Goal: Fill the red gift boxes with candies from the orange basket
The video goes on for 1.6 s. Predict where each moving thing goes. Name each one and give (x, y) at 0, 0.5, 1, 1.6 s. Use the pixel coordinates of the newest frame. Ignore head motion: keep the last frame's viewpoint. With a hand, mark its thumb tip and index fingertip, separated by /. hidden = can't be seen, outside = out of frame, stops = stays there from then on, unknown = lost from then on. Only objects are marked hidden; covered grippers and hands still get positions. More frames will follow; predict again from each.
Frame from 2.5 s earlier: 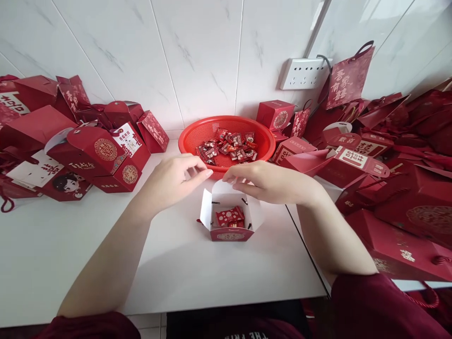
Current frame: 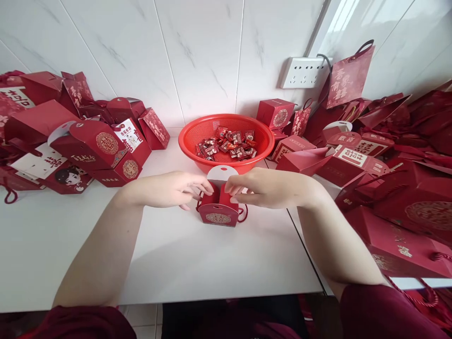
red gift box with gold emblem and cord handles: (220, 206) (222, 206) (219, 209) (178, 204)
left hand: (193, 200)/(215, 193) (213, 171)/(217, 163) (218, 225)/(223, 185) (177, 215)/(174, 188)
right hand: (234, 196)/(232, 198) (232, 199)/(228, 200) (241, 197)/(228, 194) (217, 207)/(214, 207)

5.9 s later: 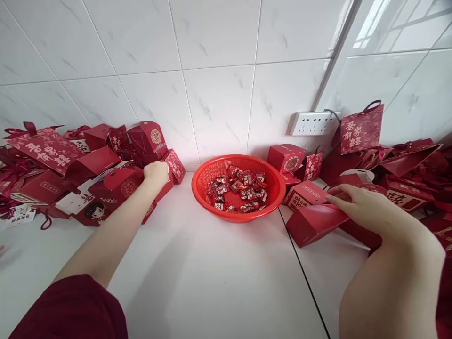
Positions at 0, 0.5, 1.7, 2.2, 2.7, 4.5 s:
stacked pair of red boxes with gold emblems: (127, 188) (127, 188) (127, 188) (133, 194) (137, 199) (164, 190)
left hand: (171, 170)/(165, 166) (168, 187)/(169, 186) (113, 146)/(109, 145) unknown

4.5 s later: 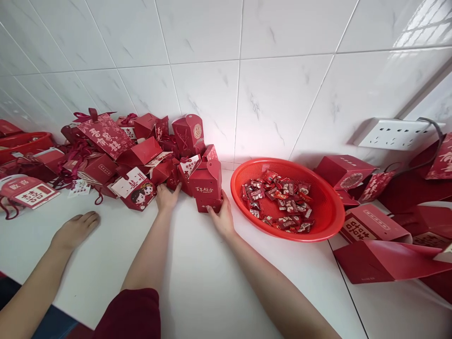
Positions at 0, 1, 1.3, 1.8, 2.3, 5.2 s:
stacked pair of red boxes with gold emblems: (207, 186) (197, 177) (197, 176) (198, 176) (206, 173) (212, 174)
left hand: (174, 184)/(168, 182) (166, 181)/(156, 179) (165, 182)/(151, 174) (164, 174)/(156, 177) (169, 173)/(163, 181) unknown
right hand: (210, 206)/(223, 189) (201, 196)/(213, 179) (201, 196)/(213, 179) (201, 195)/(213, 178) (208, 187)/(221, 175) (215, 185)/(228, 173)

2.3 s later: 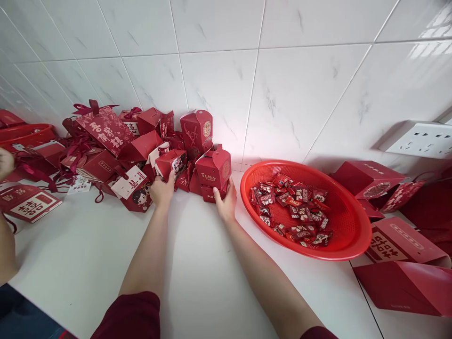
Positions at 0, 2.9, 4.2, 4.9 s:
large red gift box with gold handle: (142, 148) hidden hidden (132, 128)

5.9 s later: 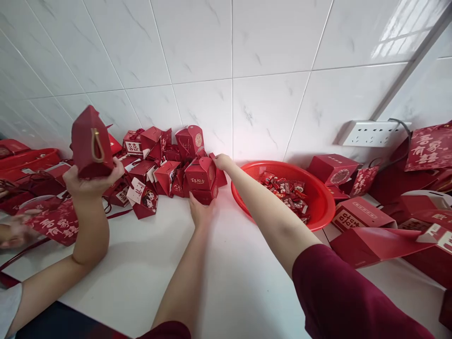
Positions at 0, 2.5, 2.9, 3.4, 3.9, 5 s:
stacked pair of red boxes with gold emblems: (202, 180) (217, 156) stops
small red floral gift box: (220, 173) (272, 238) (224, 232) (208, 193) (209, 189) (214, 175)
left hand: (214, 199)/(190, 190) (206, 202)/(217, 205) (228, 244)/(201, 214) (202, 211)/(198, 205) (227, 214)/(225, 209) (230, 206)/(224, 197)
right hand: (212, 159)/(214, 158) (268, 208)/(254, 202) (230, 226)/(228, 222) outside/(286, 312) outside/(357, 319) outside

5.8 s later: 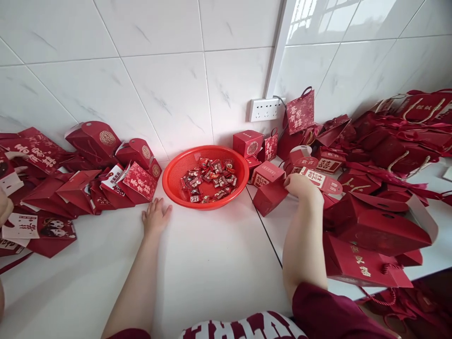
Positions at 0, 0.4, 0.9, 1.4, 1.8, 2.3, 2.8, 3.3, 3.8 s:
red gift box with oval window: (271, 195) (263, 213) (187, 237) (194, 226) (200, 231) (200, 240) (204, 237) (201, 238) (196, 232)
left hand: (169, 206)/(163, 199) (169, 209)/(163, 201) (166, 210)/(182, 202) (177, 221)/(172, 229) (188, 215)/(171, 227) (200, 221)/(196, 227) (189, 231)/(203, 229) (198, 232)/(180, 237) (191, 214)/(180, 229)
right hand: (290, 188)/(282, 188) (284, 189)/(275, 191) (210, 207)/(186, 188) (210, 211)/(212, 216) (205, 221)/(187, 222) (213, 227)/(210, 231) (224, 230)/(217, 223) (213, 189)/(213, 193) (209, 167)/(211, 163)

